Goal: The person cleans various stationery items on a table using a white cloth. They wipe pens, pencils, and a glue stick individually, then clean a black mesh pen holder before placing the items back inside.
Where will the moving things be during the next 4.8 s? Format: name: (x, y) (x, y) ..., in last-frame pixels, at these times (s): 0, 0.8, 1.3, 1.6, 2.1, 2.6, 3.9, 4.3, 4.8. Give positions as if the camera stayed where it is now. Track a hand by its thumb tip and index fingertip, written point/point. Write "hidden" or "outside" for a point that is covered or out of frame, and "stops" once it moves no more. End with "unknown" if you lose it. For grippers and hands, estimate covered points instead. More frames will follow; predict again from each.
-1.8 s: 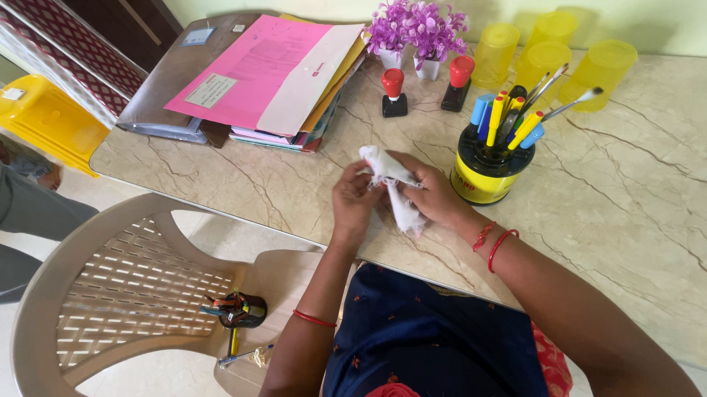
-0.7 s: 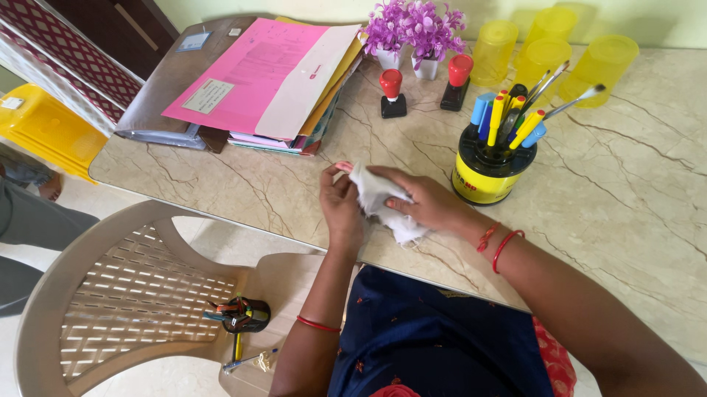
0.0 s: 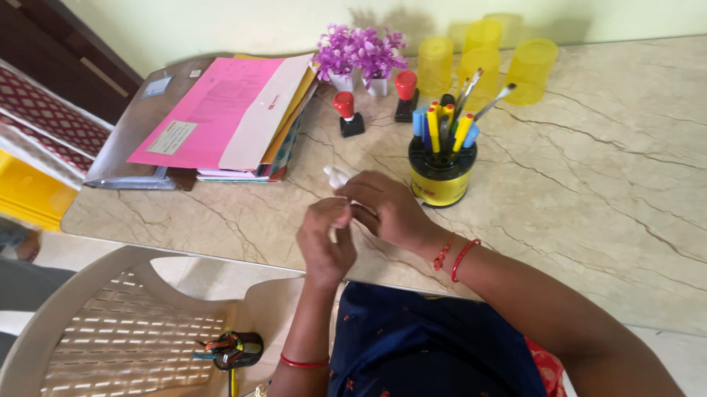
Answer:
white cloth: (337, 179) (365, 187) stops
pink pen: (347, 168) (444, 97) (447, 97) (442, 96) (450, 98) (435, 162) stops
blue and clear ballpoint pen: outside outside outside outside outside outside outside outside (270, 383)
left hand: (347, 212)/(339, 209) (445, 192)/(426, 149) (444, 194)/(430, 151) (443, 193)/(429, 150) (443, 193)/(429, 150) (442, 192)/(426, 149) (342, 334)/(319, 314) outside (299, 375)/(298, 370)
right hand: (345, 210)/(339, 189) (428, 122)/(435, 117) (431, 119)/(441, 98) (435, 118)/(444, 101) (436, 116)/(441, 100) (434, 117)/(445, 95) (303, 343)/(295, 341) outside (316, 388)/(301, 367)

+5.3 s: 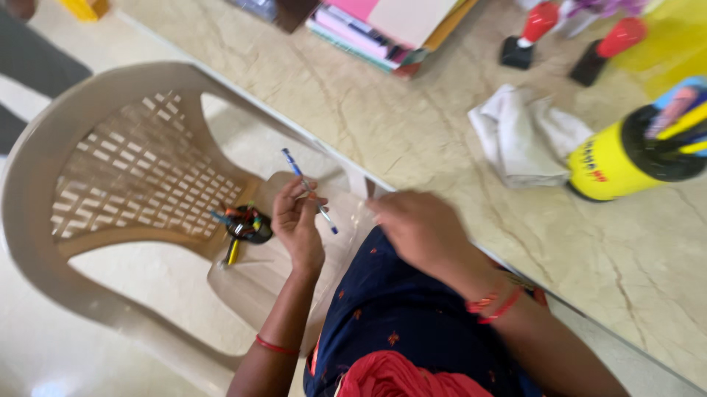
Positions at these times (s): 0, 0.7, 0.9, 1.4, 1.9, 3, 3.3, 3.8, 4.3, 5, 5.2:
white cloth: (524, 138) (500, 139) (518, 132) (511, 119) (507, 127) (484, 141) (475, 145) (481, 152) (469, 138) (433, 155) (472, 121)
blue and clear ballpoint pen: (309, 191) (508, 101) (500, 89) (523, 118) hidden (501, 104) (480, 104) (449, 104) (502, 122) (640, 169) (698, 241)
left hand: (311, 196)/(300, 178) (478, 88)/(472, 82) (475, 106)/(459, 72) (480, 115)/(482, 104) (500, 133)/(508, 124) (470, 115)/(475, 101) (474, 128)/(484, 99) (424, 100)/(405, 87) (474, 121)/(474, 97) (568, 163)/(578, 155) (612, 178)/(589, 117)
right hand: (384, 222)/(374, 207) (535, 124)/(536, 89) (577, 115)/(592, 68) (536, 107)/(530, 93) (543, 109)/(526, 103) (509, 130)/(508, 99) (497, 150)/(502, 96) (509, 153)/(499, 110) (504, 151)/(519, 95) (525, 166)/(533, 90) (617, 186)/(640, 150)

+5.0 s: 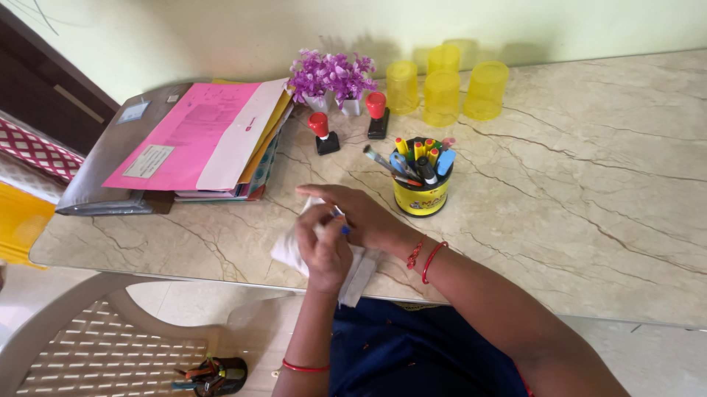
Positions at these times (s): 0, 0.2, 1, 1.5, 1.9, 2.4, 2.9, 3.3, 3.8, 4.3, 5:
white cloth: (300, 249) (316, 212) (316, 212) (316, 212) (316, 212) (316, 212) (316, 212) (316, 212) (316, 212) (314, 251) (276, 396)
blue and clear ballpoint pen: (341, 221) (378, 249) (472, 100) (462, 111) (450, 121) (444, 121) (430, 123) (394, 159) stops
yellow and black pen holder: (421, 189) (421, 189) (408, 176) (406, 187) (403, 196) (402, 199) (402, 203) (402, 202) (410, 191) stops
left hand: (342, 224)/(333, 220) (359, 224)/(324, 197) (385, 181)/(373, 154) (396, 199)/(381, 158) (399, 220)/(386, 179) (393, 216)/(381, 174) (395, 214)/(380, 166) (395, 211)/(378, 163) (383, 202)/(370, 169) (341, 295)/(324, 275) outside
right hand: (329, 236)/(302, 191) (347, 233)/(349, 206) (464, 98)/(441, 116) (472, 97)/(435, 119) (465, 104)/(429, 133) (434, 122)/(423, 139) (417, 127)/(411, 145) (410, 133)/(403, 127) (390, 141)/(405, 123) (341, 301)/(312, 255) (283, 382)/(271, 382)

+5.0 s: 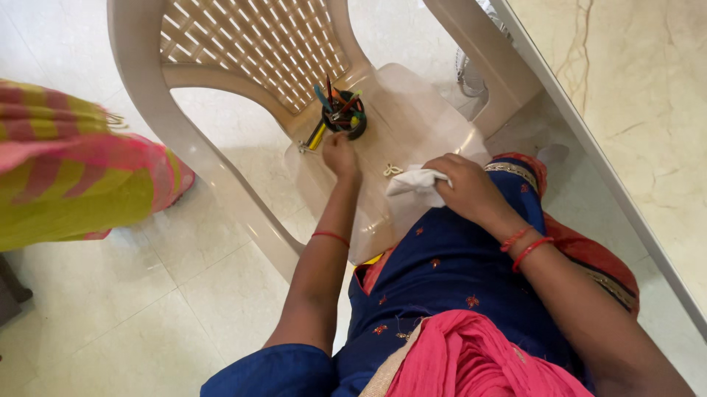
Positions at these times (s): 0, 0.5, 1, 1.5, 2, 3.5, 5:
white cloth: (415, 182) (405, 180) (398, 138) (485, 165) (690, 87) outside outside
yellow marker with red tip: (317, 137) (331, 132) (372, 133) (490, 141) outside hidden hidden
left hand: (342, 133)/(344, 130) (330, 144)/(327, 140) (386, 164)/(388, 164) (466, 135)/(478, 125) outside outside outside
right hand: (437, 181)/(425, 169) (427, 182)/(415, 172) (434, 170)/(408, 146) (514, 168)/(521, 135) outside outside outside

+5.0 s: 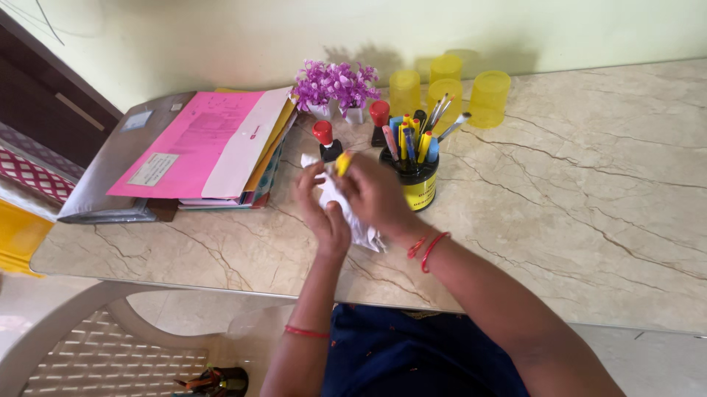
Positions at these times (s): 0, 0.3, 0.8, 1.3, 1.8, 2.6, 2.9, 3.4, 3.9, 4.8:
white cloth: (345, 210) (396, 191) (369, 204) (368, 199) (369, 196) (277, 366) outside outside (261, 362) (329, 210)
yellow marker with red tip: (344, 164) (425, 111) (423, 117) (423, 124) (403, 132) hidden hidden hidden hidden (410, 147)
thin white pen with ornamental top: hidden hidden hidden hidden hidden outside outside outside (255, 374) (309, 177)
left hand: (337, 194)/(321, 166) (405, 199)/(385, 164) (384, 208)/(389, 164) (388, 209)/(397, 168) (375, 203)/(358, 163) (325, 375)/(316, 363) outside outside (298, 376)/(301, 369) (307, 190)/(314, 178)
right hand: (335, 177)/(338, 170) (405, 124)/(413, 120) (403, 135)/(416, 120) (403, 135)/(418, 125) (376, 157)/(390, 159) (303, 359)/(285, 368) outside outside (272, 352)/(243, 353) (346, 236)/(322, 203)

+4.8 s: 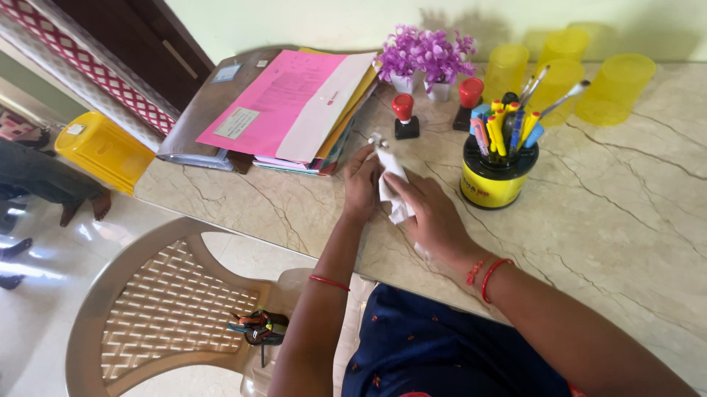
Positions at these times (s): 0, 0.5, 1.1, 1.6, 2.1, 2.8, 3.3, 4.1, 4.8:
white cloth: (393, 185) (398, 177) (383, 190) (377, 197) (382, 205) (348, 266) (292, 340) (337, 335) (304, 312)
thin white pen with ornamental top: (379, 149) (378, 145) (376, 139) (484, 104) (486, 117) hidden hidden hidden hidden
dark pencil: (263, 355) (263, 355) (263, 355) (263, 355) (263, 355) (263, 355) (253, 356) (325, 316) (293, 315)
left hand: (374, 160)/(383, 149) (389, 176)/(399, 174) (368, 145)/(371, 133) (441, 109)/(446, 95) (476, 137)/(469, 108) (437, 268)/(415, 241) (278, 360)/(258, 357) (357, 351)/(359, 349) (310, 321)/(317, 308)
right hand: (406, 214)/(388, 178) (413, 197)/(393, 161) (397, 216)/(377, 179) (379, 221)/(372, 197) (387, 219)/(372, 196) (363, 285)/(337, 266) (305, 337)/(285, 341) (337, 334)/(335, 321) (312, 319)/(293, 305)

